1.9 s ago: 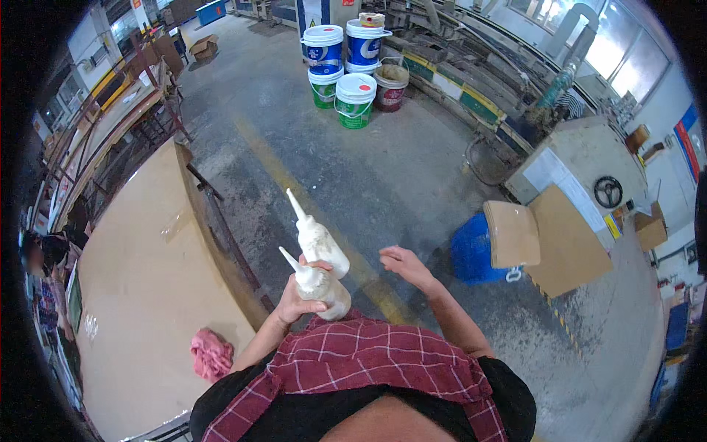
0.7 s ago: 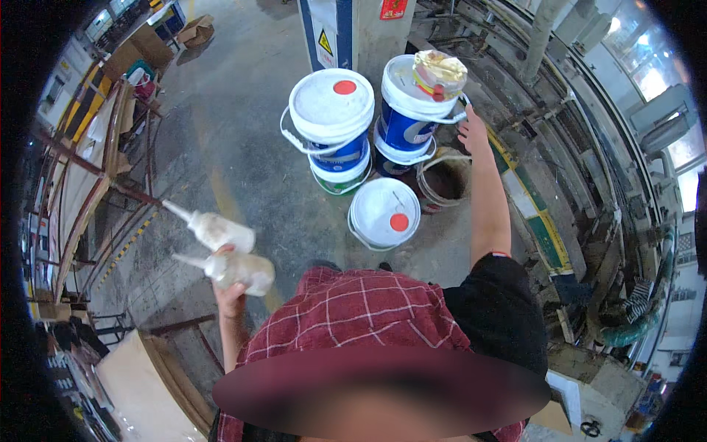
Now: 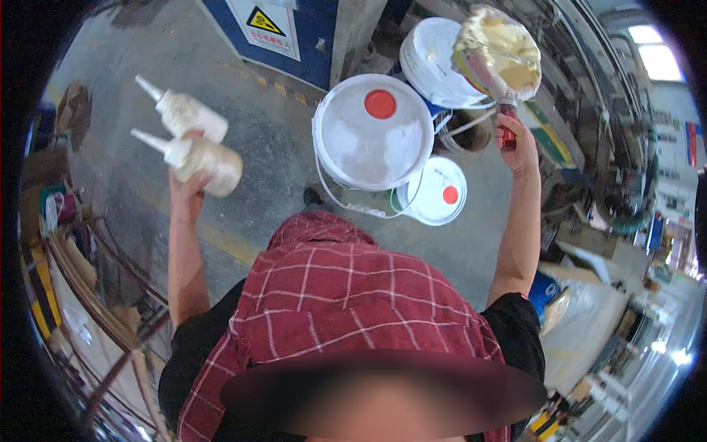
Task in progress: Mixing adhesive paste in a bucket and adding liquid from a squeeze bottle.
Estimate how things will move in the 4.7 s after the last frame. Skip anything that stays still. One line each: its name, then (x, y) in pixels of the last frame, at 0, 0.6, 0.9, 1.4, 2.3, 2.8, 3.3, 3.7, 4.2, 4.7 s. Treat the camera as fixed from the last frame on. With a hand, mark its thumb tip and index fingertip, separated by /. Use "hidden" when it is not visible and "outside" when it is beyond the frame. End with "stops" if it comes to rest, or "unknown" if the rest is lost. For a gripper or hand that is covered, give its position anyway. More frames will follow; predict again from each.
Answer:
stained squeeze bottle: (205, 165) (297, 70) (372, 44) (372, 25) (409, 97) (305, 172) (343, 95) (398, 75) (397, 92) (377, 108)
white squeeze bottle: (193, 118) (325, 22) (426, 30) (474, 60) (464, 63) stops
red-handled scoop of paste: (498, 60) (382, 138) (390, 151) stops
white nozzle cap: (161, 146) (289, 24) (395, 22) (393, 8) (426, 115) (358, 167) (440, 256) (356, 205) hidden hidden
white nozzle cap: (155, 93) outside (460, 11) (503, 64) (477, 49) stops
left hand: (203, 175)/(196, 132) (293, 86)/(320, 44) (352, 55)/(404, 46) (368, 35)/(406, 21) (403, 120)/(442, 90) (321, 192)/(375, 227) (343, 89)/(365, 125) (382, 89)/(421, 89) (372, 103)/(414, 104) (392, 127)/(395, 135)
right hand: (504, 116)/(503, 115) (402, 214)/(401, 210) (443, 90)/(464, 66) (460, 61)/(482, 60) (397, 89)/(431, 108) (315, 156)/(362, 183) (409, 253)/(446, 222) (350, 204)/(363, 204) (329, 150)/(344, 156) (331, 143)/(352, 141)

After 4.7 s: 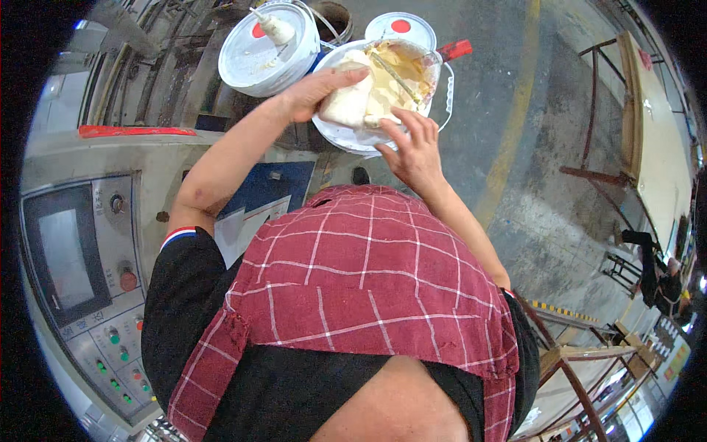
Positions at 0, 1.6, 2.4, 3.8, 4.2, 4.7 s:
stained squeeze bottle: (346, 95) (399, 46) (404, 47) (388, 55) (393, 55) (391, 63)
left hand: (369, 74)/(372, 79) (299, 68)/(306, 64) (280, 49)/(285, 46) (386, 67)/(383, 51) (387, 65)/(388, 51) (387, 75)/(396, 43)
right hand: (385, 144)/(385, 118) (386, 60)/(405, 39) (403, 52)/(410, 37) (397, 59)/(396, 48) (405, 58)/(401, 47) (390, 78)/(390, 47)

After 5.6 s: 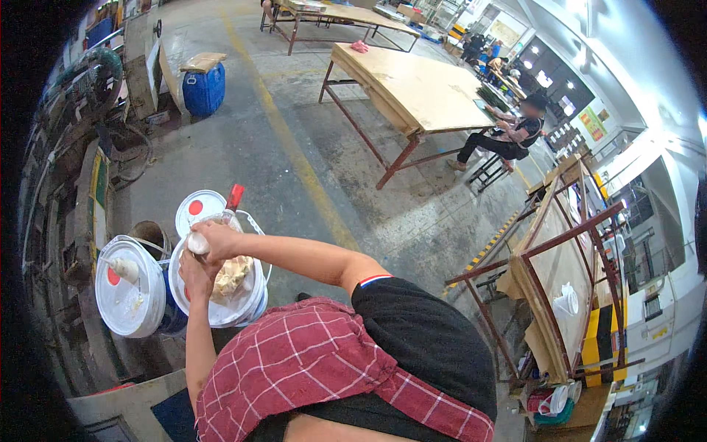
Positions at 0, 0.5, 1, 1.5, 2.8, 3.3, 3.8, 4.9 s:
stained squeeze bottle: (199, 248) (199, 252) (196, 233) (199, 231) (200, 230) (202, 234) (207, 243) (207, 239)
left hand: (220, 259)/(190, 239) (218, 261)/(202, 247) (204, 252)/(194, 235) (203, 248)/(194, 240) (193, 245)/(189, 237) (198, 246)/(188, 230) (197, 248)/(192, 232) (233, 251)/(195, 232)
right hand: (210, 260)/(196, 226) (210, 257)/(199, 240) (211, 244)/(195, 219) (208, 239)/(202, 225) (208, 233)/(203, 214) (208, 229)/(205, 224) (215, 231)/(202, 221) (211, 251)/(187, 224)

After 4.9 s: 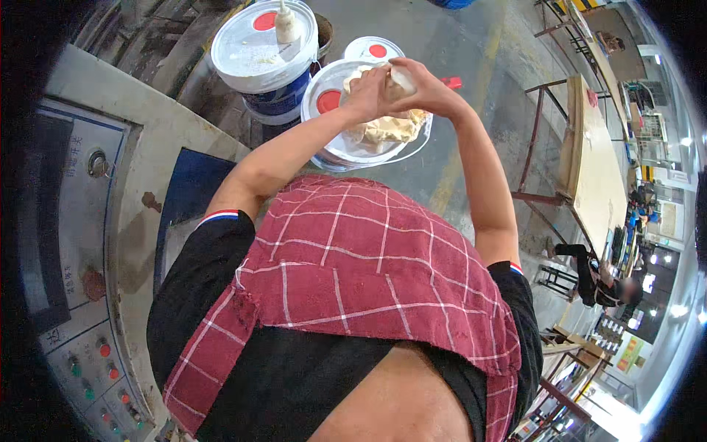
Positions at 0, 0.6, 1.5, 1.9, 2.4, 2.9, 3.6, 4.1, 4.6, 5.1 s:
stained squeeze bottle: (399, 85) (395, 76) (392, 80) (388, 82) (391, 90) (403, 76) (406, 69) (393, 67) (365, 62) (382, 72)
left hand: (405, 116)/(389, 68) (389, 97)/(392, 78) (380, 89)/(384, 79) (380, 88)/(384, 76) (382, 96)/(396, 86) (398, 109)/(396, 71) (398, 96)/(403, 82) (378, 83)/(377, 71) (355, 73)/(353, 64) (366, 80)/(371, 71)
right hand: (396, 97)/(400, 58) (392, 100)/(395, 76) (396, 88)/(395, 75) (394, 85)/(394, 73) (396, 110)/(384, 71) (394, 89)/(410, 56) (400, 85)/(417, 53) (391, 82)/(393, 71) (373, 68)/(371, 59) (387, 83)/(392, 65)

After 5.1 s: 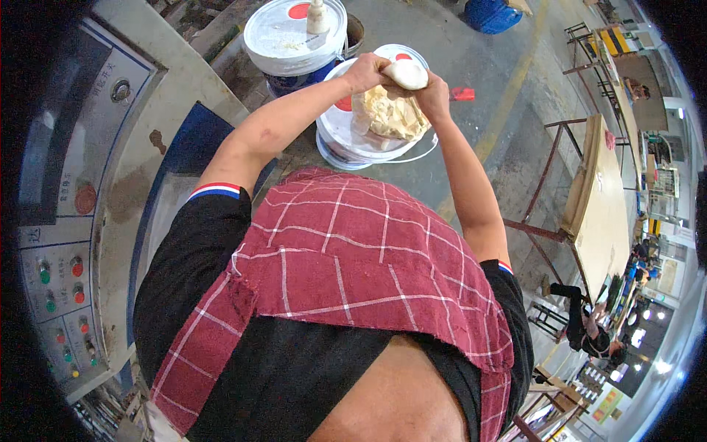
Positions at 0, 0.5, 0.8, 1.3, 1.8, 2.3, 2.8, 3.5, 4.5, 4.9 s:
stained squeeze bottle: (404, 76) (435, 77) (430, 76) (427, 88) (430, 97) (459, 104) (457, 108) (441, 97) (321, 115) (343, 110)
left hand: (388, 82)/(394, 74) (388, 56)/(384, 37) (363, 53)/(359, 42) (338, 58)/(338, 51) (324, 63)/(323, 56) (328, 71)/(327, 64) (341, 77)/(339, 67) (422, 117)/(421, 80) (311, 123)/(327, 100) (324, 106)/(350, 109)
right hand: (408, 87)/(416, 70) (432, 80)/(446, 59) (435, 72)/(440, 56) (436, 85)/(435, 70) (434, 92)/(441, 81) (465, 99)/(458, 91) (468, 106)/(462, 96) (413, 136)/(436, 90) (459, 130)/(463, 119) (456, 128)/(460, 115)

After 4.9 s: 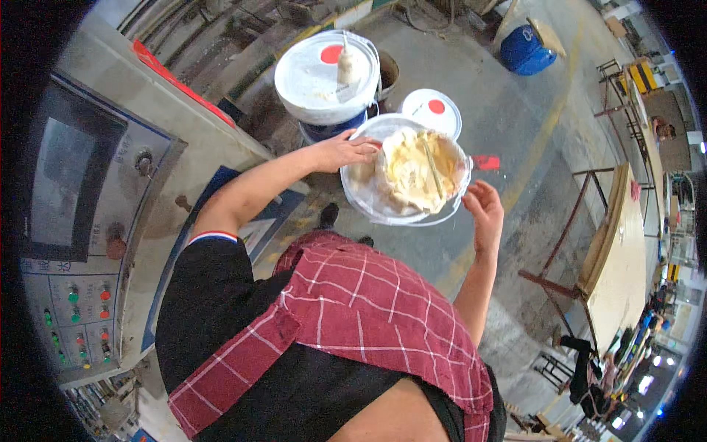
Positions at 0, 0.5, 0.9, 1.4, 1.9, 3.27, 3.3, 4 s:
white squeeze bottle: (347, 67) (346, 66) (437, 136) (441, 203) (456, 313) (337, 266) (336, 253) (319, 208)
white nozzle cap: (345, 48) (345, 49) (459, 131) (482, 210) (578, 352) (444, 258) (438, 258) hidden
left hand: (346, 158)/(370, 162) (360, 78)/(339, 62) (436, 162)/(436, 124) (413, 217)/(438, 176) (366, 231)/(408, 233) (337, 241)/(379, 221) (338, 230)/(375, 209) (328, 194)/(355, 161)
right hand: (470, 197)/(476, 183) (477, 237)/(486, 222) (438, 160)/(461, 142) (413, 184)/(435, 164) (404, 249)/(427, 206) (475, 221)/(448, 200) (472, 220)/(445, 202) (378, 209)/(395, 200)

